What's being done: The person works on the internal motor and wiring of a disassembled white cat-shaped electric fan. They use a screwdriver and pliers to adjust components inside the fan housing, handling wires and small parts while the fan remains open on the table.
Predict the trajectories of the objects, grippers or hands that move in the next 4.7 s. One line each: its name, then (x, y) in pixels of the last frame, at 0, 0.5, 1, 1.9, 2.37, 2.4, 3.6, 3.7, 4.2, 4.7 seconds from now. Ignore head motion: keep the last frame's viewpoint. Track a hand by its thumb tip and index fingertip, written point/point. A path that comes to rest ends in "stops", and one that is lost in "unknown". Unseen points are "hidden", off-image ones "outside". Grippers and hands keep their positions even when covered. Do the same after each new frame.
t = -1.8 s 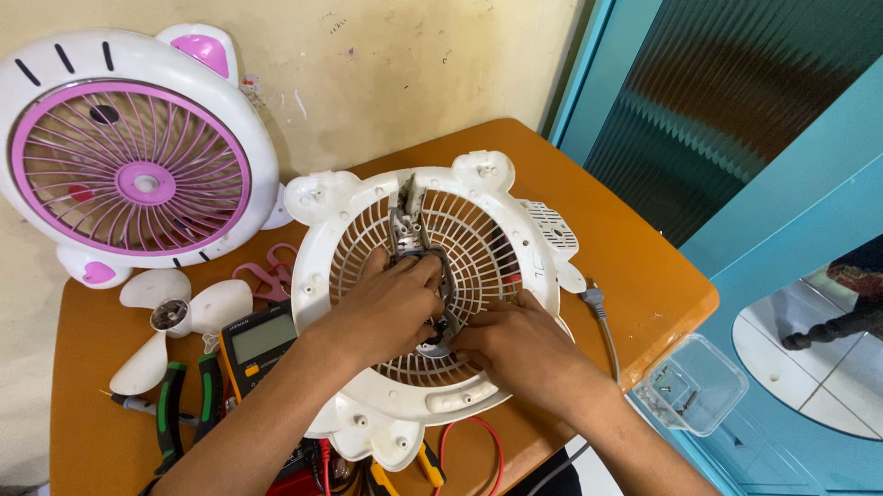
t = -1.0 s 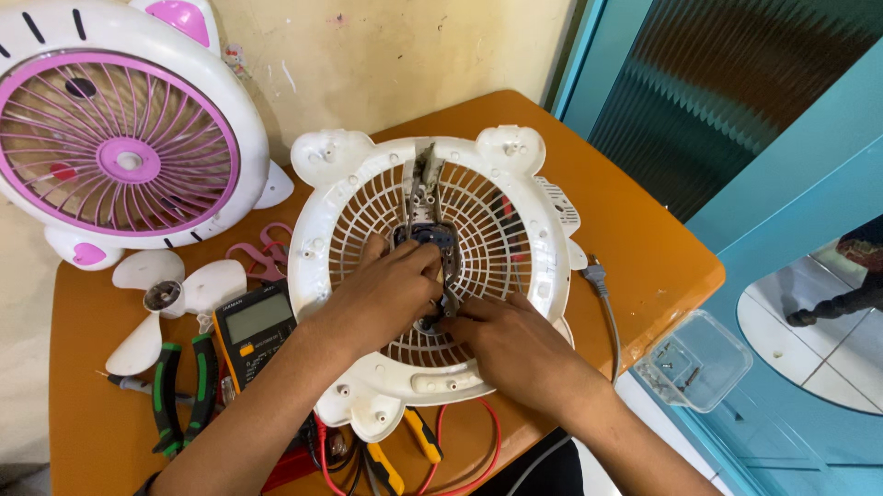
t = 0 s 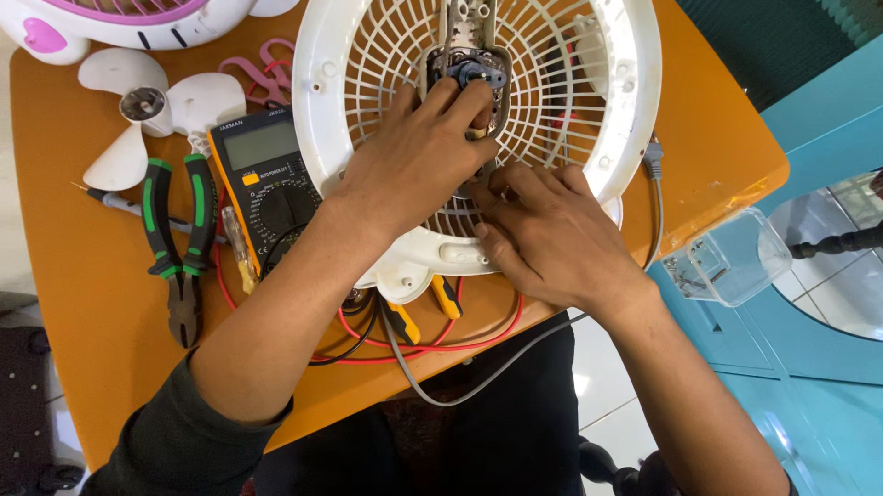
white rear fan housing with motor: (473, 94) (478, 89) (478, 88) (457, 91) (457, 88) (458, 89) (461, 72) (456, 68) stops
tiny piece of thin wire: hidden hidden hidden hidden hidden hidden hidden hidden (649, 94) (781, 237)
left hand: (467, 164)/(475, 160) (464, 156)/(486, 135) (467, 168)/(466, 163) (469, 176)/(482, 162) (458, 177)/(484, 167) (456, 177)/(482, 167) (459, 143)/(469, 110) (458, 140)/(465, 105) (619, 176)/(635, 119) (754, 265)/(762, 247)
right hand: (486, 237)/(471, 191) (490, 238)/(469, 191) (492, 237)/(472, 192) (497, 234)/(489, 195) (494, 236)/(489, 201) (494, 236)/(489, 201) (513, 182)/(536, 191) (518, 165)/(533, 167) (677, 113)/(669, 91) (797, 256)/(793, 234)

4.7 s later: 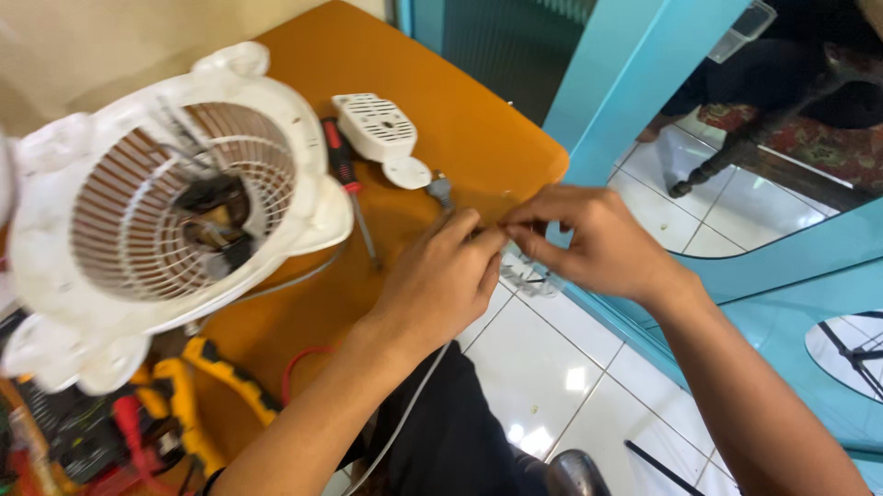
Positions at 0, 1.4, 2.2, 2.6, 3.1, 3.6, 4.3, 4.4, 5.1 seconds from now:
tiny piece of thin wire: (502, 227) hidden hidden hidden hidden hidden (540, 226) (538, 222) (536, 212)
left hand: (497, 257)/(498, 240) (525, 261)/(529, 251) (519, 249)/(522, 243) (519, 253)/(519, 244) (520, 250)/(521, 243) (520, 251)/(521, 243) (539, 229)/(537, 211) (537, 227)/(537, 213) (532, 221)/(529, 207)
right hand: (517, 238)/(508, 221) (546, 259)/(538, 251) (540, 271)/(533, 256) (542, 263)/(550, 260) (536, 249)/(528, 232) (544, 258)/(531, 249) (546, 248)/(543, 230) (547, 241)/(543, 225) (540, 220)/(534, 220)

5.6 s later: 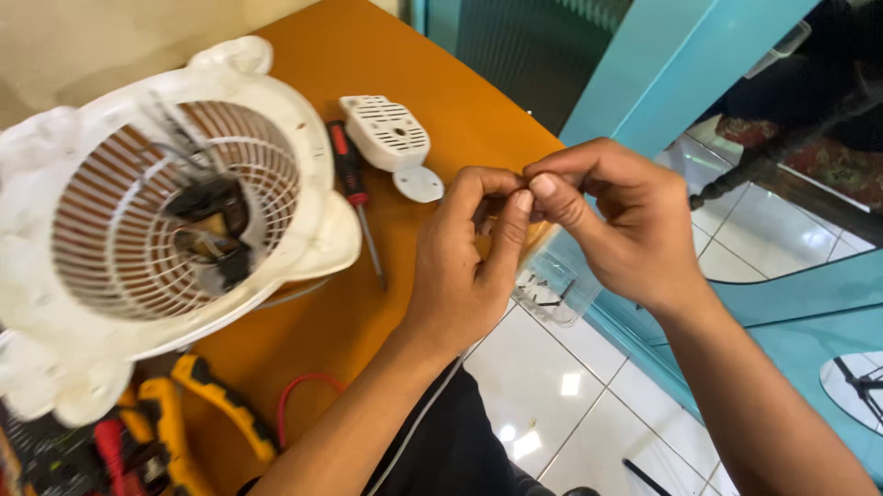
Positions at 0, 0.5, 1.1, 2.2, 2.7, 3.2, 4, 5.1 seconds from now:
tiny piece of thin wire: (527, 185) (113, 378) outside (23, 351) (25, 334) (37, 341) hidden hidden
left hand: (527, 202)/(521, 193) (85, 393)/(101, 380) outside outside/(24, 345) (25, 351)/(17, 336) (38, 354)/(23, 345) (38, 359)/(24, 347) outside
right hand: (543, 189)/(536, 175) (195, 375)/(195, 349) (140, 431)/(138, 411) (155, 286)/(127, 275) (104, 351)/(98, 323) (46, 410)/(36, 390) (65, 360)/(16, 333) (40, 472)/(31, 444)

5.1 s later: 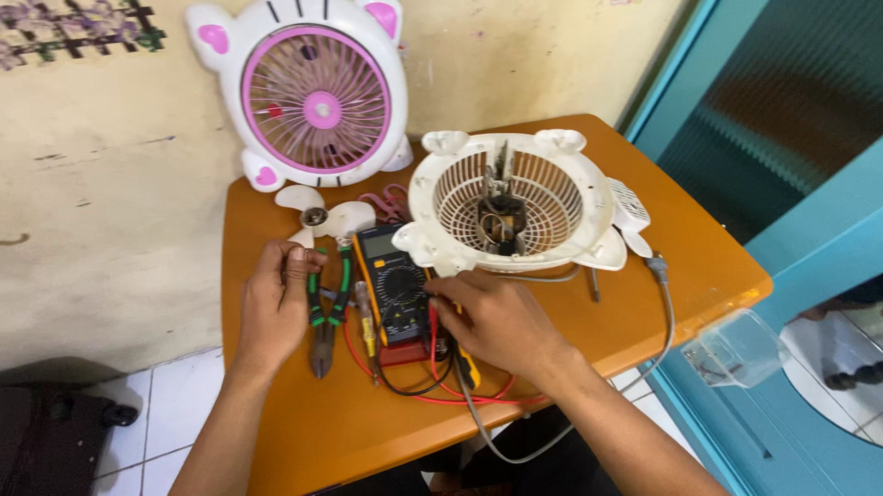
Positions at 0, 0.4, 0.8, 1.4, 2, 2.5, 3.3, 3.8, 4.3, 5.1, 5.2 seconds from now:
clear and yellow tester screwdriver: (367, 325) (356, 332) (366, 355) (358, 311) (539, 170) (573, 206) (566, 197) (568, 203) (564, 212) (550, 220) (548, 222)
left hand: (302, 245)/(308, 254) (309, 257)/(314, 259) (333, 252)/(337, 253) (327, 255)/(333, 252) (487, 188)/(480, 187) (504, 221)/(500, 218) (488, 221)/(492, 224) (482, 233)/(490, 231) (484, 233)/(491, 232) (492, 247)/(500, 247) (493, 248)/(501, 247)
right hand: (434, 309)/(431, 291) (356, 300)/(371, 298) (346, 322)/(359, 288) (344, 300)/(348, 256) (571, 124)/(573, 140) (575, 198)/(579, 190) (588, 190)/(585, 187) (586, 207)/(586, 197) (585, 222)/(588, 211) (552, 231)/(574, 202) (550, 232)/(569, 202)

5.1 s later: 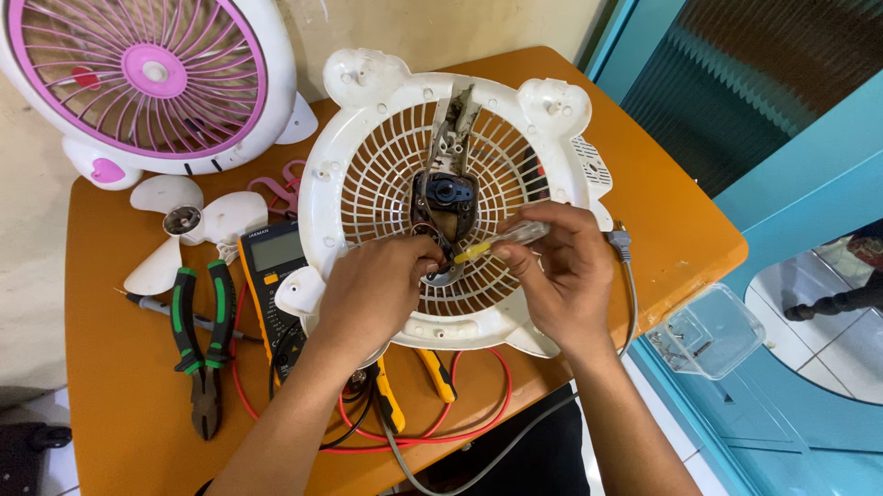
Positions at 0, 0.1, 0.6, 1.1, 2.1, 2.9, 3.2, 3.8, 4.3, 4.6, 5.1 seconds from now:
clear and yellow tester screwdriver: (494, 244) (492, 245) (482, 253) (470, 268) (467, 265) (474, 254) (483, 253) (481, 247) (484, 246) (485, 248) (476, 254)
left hand: (426, 265)/(438, 261) (428, 267)/(440, 261) (415, 279)/(441, 260) (415, 280)/(433, 266) (400, 275)/(412, 237) (408, 265)/(420, 244) (413, 270)/(432, 243) (418, 254)/(441, 237) (420, 265)/(439, 260) (414, 263)/(428, 265) (407, 265)/(437, 253)
right hand: (500, 249)/(529, 210) (499, 249)/(523, 210) (484, 262)/(494, 229) (469, 286)/(476, 258) (464, 285)/(474, 260) (475, 268)/(488, 237) (476, 261)/(487, 236) (470, 260)/(479, 233) (472, 255)/(481, 229) (476, 254)/(483, 227) (475, 261)/(482, 236)

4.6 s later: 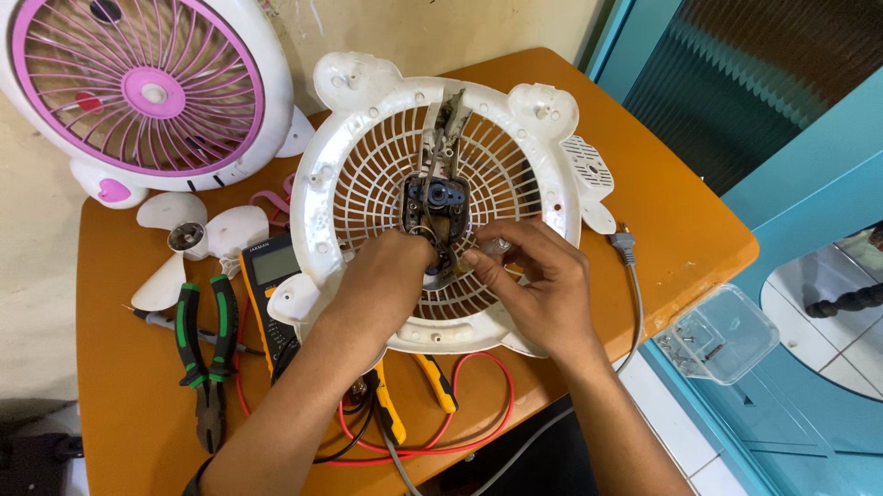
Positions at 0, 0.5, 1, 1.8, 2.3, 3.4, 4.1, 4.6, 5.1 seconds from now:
white rear fan housing with motor: (435, 215) (428, 212) (424, 211) (422, 210) stops
clear and yellow tester screwdriver: (479, 251) (469, 256) (468, 253) (469, 252) (469, 252) (459, 253) (448, 260) stops
left hand: (412, 267)/(426, 269) (404, 269)/(434, 256) (421, 288)/(432, 265) (404, 271)/(418, 268) (412, 269)/(410, 270) (407, 269)/(419, 250) (381, 276)/(409, 260) (385, 272)/(419, 258) (378, 278)/(418, 259)
right hand: (469, 257)/(476, 230) (469, 264)/(475, 238) (476, 260)/(485, 235) (476, 262)/(485, 235) (475, 263)/(485, 231) (473, 270)/(494, 234) (462, 279)/(474, 247) (458, 280)/(469, 252) (457, 283)/(466, 256)

